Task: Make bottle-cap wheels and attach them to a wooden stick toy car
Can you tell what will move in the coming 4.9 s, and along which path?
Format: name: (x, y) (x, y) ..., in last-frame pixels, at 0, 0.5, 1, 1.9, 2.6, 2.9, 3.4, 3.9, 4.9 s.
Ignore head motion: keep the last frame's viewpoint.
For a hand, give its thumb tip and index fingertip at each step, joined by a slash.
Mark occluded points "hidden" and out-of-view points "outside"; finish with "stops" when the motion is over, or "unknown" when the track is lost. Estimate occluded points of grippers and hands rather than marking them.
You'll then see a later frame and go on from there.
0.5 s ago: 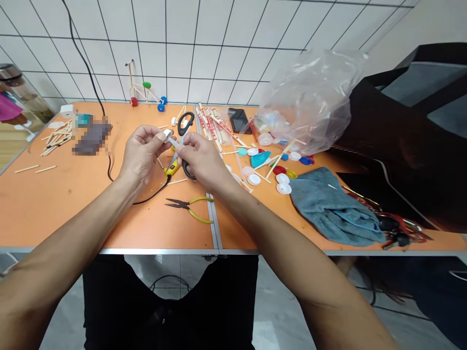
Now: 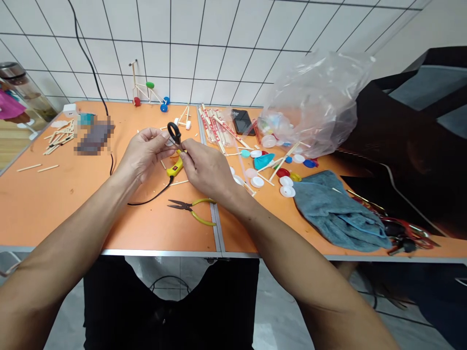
left hand: (173, 131)/(162, 137) (178, 133)/(162, 138) (163, 124)/(152, 131) (167, 122)/(159, 130) (171, 121)/(160, 128) (173, 126)/(160, 128) (176, 129)/(159, 130) (176, 128)/(158, 130) (178, 132)/(169, 141)
right hand: (184, 154)/(178, 156) (181, 154)/(177, 155) (185, 154)/(179, 155) (185, 150)/(179, 152) (184, 144)/(187, 149) (189, 152)/(179, 152) (179, 147)/(181, 154) (175, 144)/(183, 152) (182, 155)/(178, 158)

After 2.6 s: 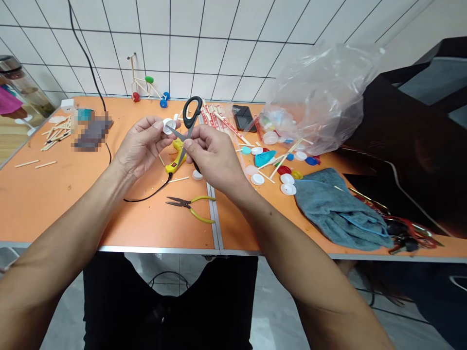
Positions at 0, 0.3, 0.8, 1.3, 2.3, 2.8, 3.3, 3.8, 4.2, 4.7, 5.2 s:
white bottle cap: (169, 126) (170, 131) (167, 132) (167, 131) (167, 141) (170, 133) (159, 124) (165, 128) (170, 129) (167, 134) (168, 135)
black-handled scissors: (185, 139) (175, 139) (180, 141) (181, 144) (176, 143) (180, 139) (185, 136) (182, 137) (185, 138) (178, 140) (174, 139)
left hand: (170, 117)/(159, 124) (172, 122)/(158, 124) (174, 125)/(158, 126) (175, 123)/(156, 125) (177, 128)/(168, 137) (178, 121)/(169, 135) (158, 105)/(160, 120) (166, 112)/(164, 126) (174, 125)/(172, 121) (176, 128)/(169, 132) (172, 125)/(168, 129)
right hand: (183, 140)/(185, 145) (188, 148)/(178, 148) (178, 144)/(179, 150) (174, 140)/(182, 148) (181, 152)/(177, 155) (181, 149)/(179, 152) (187, 141)/(178, 144) (186, 146)/(179, 146) (185, 143)/(177, 145) (182, 148)/(177, 151) (185, 154)/(176, 150)

